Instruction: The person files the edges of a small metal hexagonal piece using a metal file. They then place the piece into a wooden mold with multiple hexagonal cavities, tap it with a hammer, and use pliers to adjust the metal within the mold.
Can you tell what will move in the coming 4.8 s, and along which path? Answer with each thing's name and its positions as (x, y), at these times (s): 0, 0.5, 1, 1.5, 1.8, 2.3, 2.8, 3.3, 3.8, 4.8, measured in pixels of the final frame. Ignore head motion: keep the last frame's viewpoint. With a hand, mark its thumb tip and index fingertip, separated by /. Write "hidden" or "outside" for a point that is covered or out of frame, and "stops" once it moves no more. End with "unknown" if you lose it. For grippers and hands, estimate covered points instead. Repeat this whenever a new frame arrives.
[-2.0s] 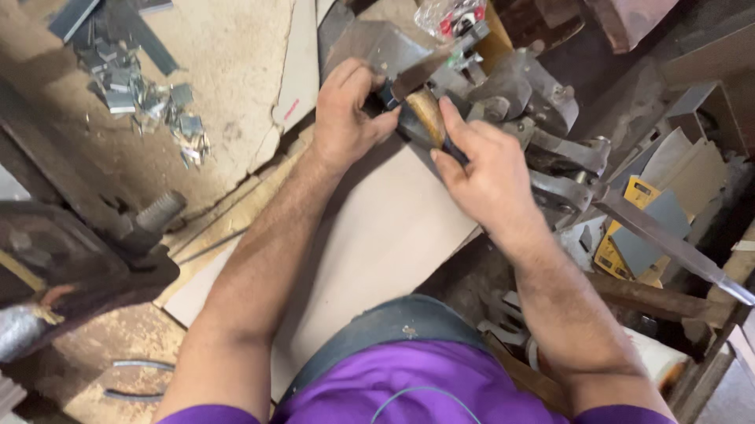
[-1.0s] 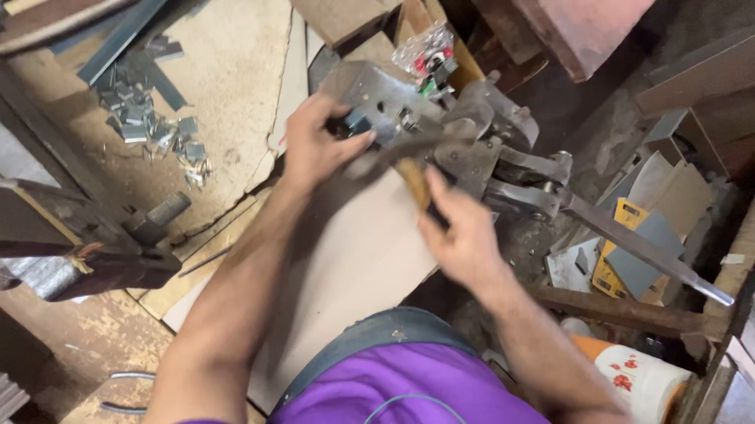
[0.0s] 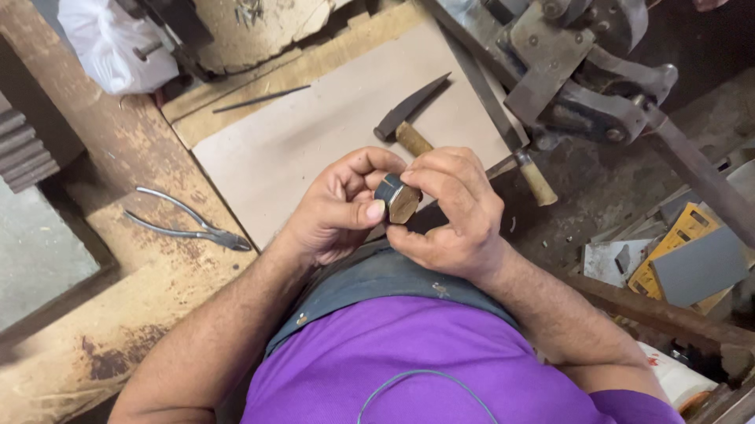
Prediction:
hexagonal metal band: (388, 192) (395, 225) (401, 224) (403, 222) (400, 217) (396, 204) (396, 170) (380, 193) (320, 183) (334, 235)
hexagonal wooden block: (405, 204) (408, 232) (411, 236) (416, 232) (414, 230) (412, 221) (411, 184) (391, 198) (378, 186) (366, 155)
left hand: (379, 208)/(399, 164) (396, 238)/(391, 185) (399, 234)/(398, 187) (410, 237)/(403, 205) (408, 234)/(398, 203) (403, 220)/(392, 192) (396, 183)/(392, 156) (377, 199)/(364, 200) (309, 179)/(308, 188) (349, 258)/(339, 241)
right hand: (395, 212)/(410, 174) (398, 243)/(412, 209) (403, 243)/(418, 210) (395, 244)/(422, 205) unknown

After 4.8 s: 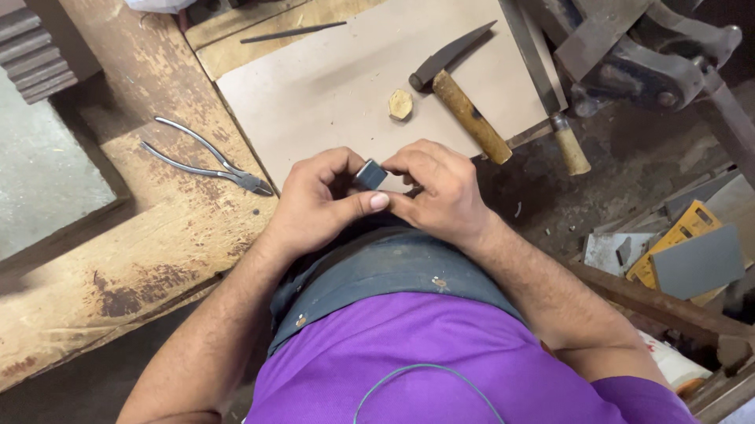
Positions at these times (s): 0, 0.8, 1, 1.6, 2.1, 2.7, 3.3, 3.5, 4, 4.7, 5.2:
hexagonal metal band: (370, 175) (377, 218) (361, 223) (353, 247) (349, 237) (350, 233) (349, 233) stops
large flat file with wooden handle: (533, 65) (533, 65) (533, 65) (537, 96) (420, 188) (382, 210) (384, 213) (385, 217) (362, 216) (354, 209) (379, 225)
left hand: (385, 200)/(373, 185) (395, 236)/(373, 211) (381, 236)/(354, 222) (370, 246)/(347, 248) (363, 233)/(341, 234) (362, 224)/(342, 237) (361, 225)/(341, 237) (357, 224)/(341, 240) (355, 228)/(339, 239) stops
right hand: (377, 190)/(388, 161) (415, 215)/(409, 163) (526, 138)/(546, 109) (540, 156)/(545, 141) (474, 230)/(465, 204) (442, 235)/(419, 209) (444, 230)/(423, 209) (445, 233)/(422, 214) (426, 237)/(396, 218) (417, 236)/(390, 212) (430, 244)/(401, 220)

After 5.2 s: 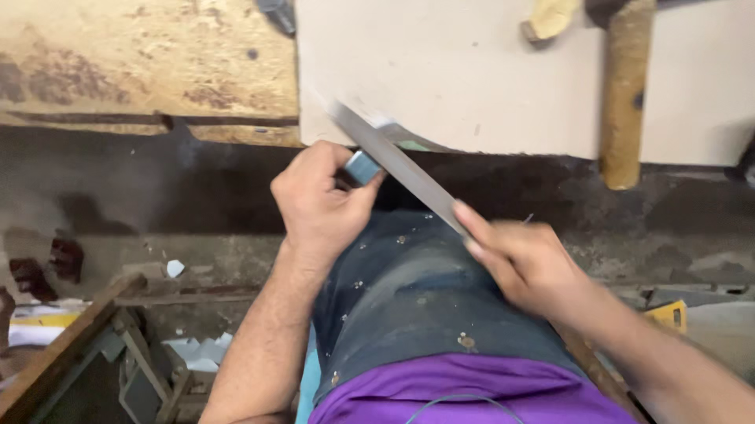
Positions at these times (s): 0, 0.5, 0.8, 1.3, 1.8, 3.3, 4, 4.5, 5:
large flat file with wooden handle: (415, 179) (422, 183) (427, 158) (423, 160) (425, 175) (425, 184) (383, 127) (399, 165) (424, 188)
left hand: (379, 165)/(350, 167) (381, 167)/(352, 166) (386, 160)/(350, 165) (395, 156)/(361, 162) (384, 159)/(354, 165) (374, 162)/(354, 164) (383, 156)/(353, 167) (380, 160)/(354, 168) (378, 165)/(356, 168)
right hand: (464, 240)/(449, 191) (474, 242)/(459, 195) (478, 225)/(474, 171) (480, 222)/(469, 176) (481, 235)/(467, 191) (456, 233)/(437, 183) (430, 215)/(418, 158) (452, 220)/(438, 164) (452, 241)/(433, 188)

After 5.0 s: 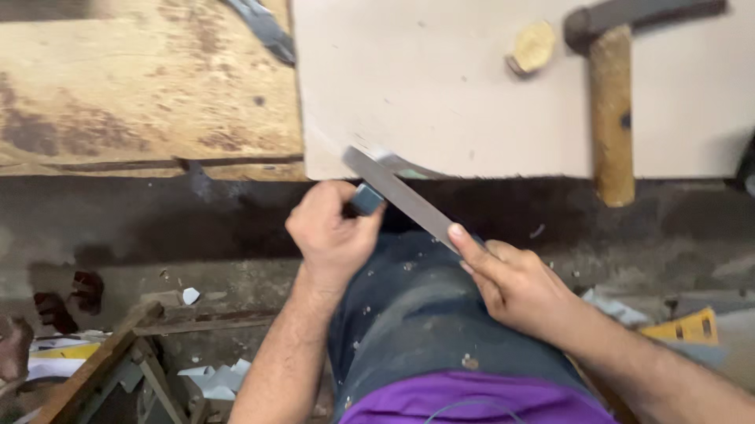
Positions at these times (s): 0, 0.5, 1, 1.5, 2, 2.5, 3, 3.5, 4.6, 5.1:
hexagonal metal band: (366, 199) (367, 200) (380, 197) (353, 224) (365, 197) (366, 197) (363, 197) (365, 196) (362, 194) (360, 189)
large flat file with wooden handle: (422, 212) (412, 201) (404, 181) (456, 156) (436, 186) (418, 191) (424, 209) (385, 180) (391, 164) (411, 199)
left hand: (377, 192)/(356, 196) (380, 195)/(355, 199) (392, 194)/(371, 194) (375, 218)/(344, 228) (390, 191)/(354, 200) (385, 192)/(355, 196) (374, 189)/(352, 197) (375, 191)/(352, 195) (384, 188)/(350, 197) (373, 182)/(348, 189)
right hand: (453, 261)/(430, 211) (458, 259)/(437, 209) (456, 246)/(440, 194) (509, 237)/(507, 189) (480, 249)/(473, 203) (471, 250)/(458, 206) (474, 264)/(456, 220) (437, 239)/(419, 190) (436, 241)/(425, 187) (453, 257)/(437, 205)

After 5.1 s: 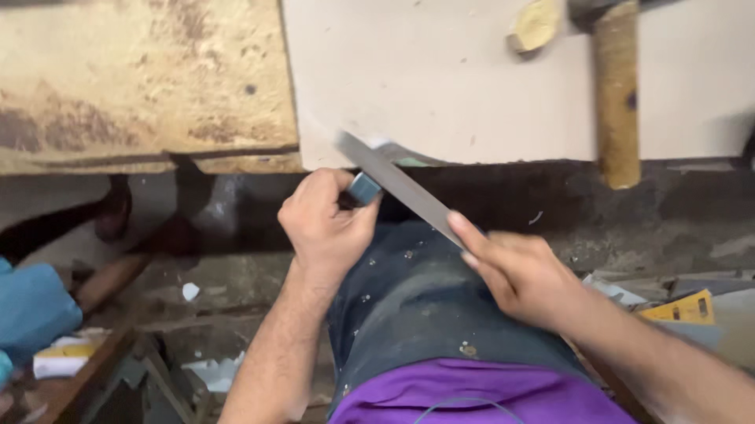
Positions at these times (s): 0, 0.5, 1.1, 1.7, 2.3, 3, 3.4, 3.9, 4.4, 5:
hexagonal metal band: (363, 188) (367, 199) (365, 192) (360, 193) (385, 230) (423, 91) (447, 57) (463, 18) (540, 20) (591, 56)
hexagonal wooden block: (536, 25) (536, 25) (536, 25) (536, 25) (536, 25) (536, 25) (536, 25) (507, 72) (524, 73) (540, 113)
large flat file with wooden handle: (415, 198) (409, 197) (361, 144) (420, 189) (416, 221) (754, 104) (754, 89) stops
left hand: (376, 182)/(351, 189) (378, 190)/(354, 196) (380, 187)/(354, 193) (384, 188)/(352, 197) (408, 229)/(381, 226) (435, 130)/(425, 103) (389, 88)/outside (441, 60)/outside (497, 79)/outside (510, 100)/(542, 30)
right hand: (459, 255)/(442, 204) (456, 259)/(437, 209) (418, 216)/(402, 165) (456, 255)/(445, 200) (458, 271)/(437, 219) (701, 157)/outside (585, 149)/(627, 101) (502, 95)/(566, 9) (517, 103)/(610, 9) (547, 150)/(709, 51)

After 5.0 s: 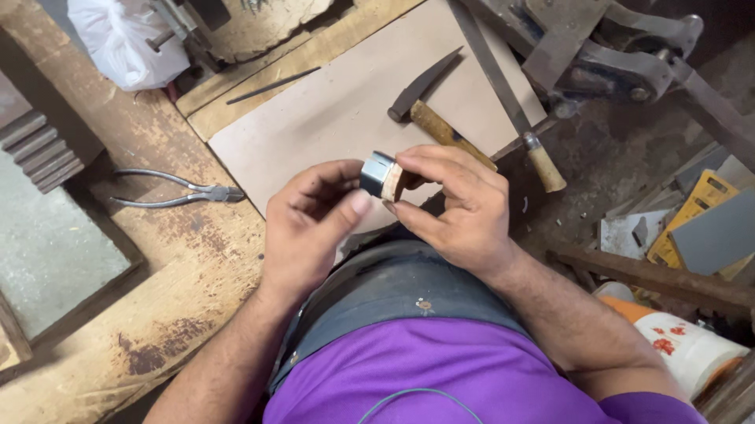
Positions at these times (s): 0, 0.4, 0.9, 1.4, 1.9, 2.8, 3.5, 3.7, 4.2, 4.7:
hexagonal metal band: (375, 173) (373, 189) (405, 184) (431, 199) (433, 187) (423, 153) (379, 156) (360, 154) (375, 183) (378, 196)
hexagonal wooden block: (393, 183) (391, 199) (417, 192) (443, 208) (443, 200) (435, 164) (418, 161) (404, 155) (402, 146) (402, 146)
left hand: (364, 199)/(361, 166) (365, 202)/(363, 193) (392, 197)/(387, 188) (420, 200)/(455, 184) (422, 178)/(466, 175) (416, 170)/(413, 156) (379, 163)/(368, 170) (357, 159)/(346, 163) (360, 169)/(363, 174) (394, 216)/(371, 203)
right hand: (392, 204)/(402, 157) (389, 223)/(396, 179) (417, 212)/(421, 164) (425, 207)/(448, 163) (430, 186)/(447, 156) (414, 186)/(443, 133) (405, 181)/(425, 138) (394, 175)/(404, 134) (392, 211)/(384, 168) (379, 215)/(397, 179)

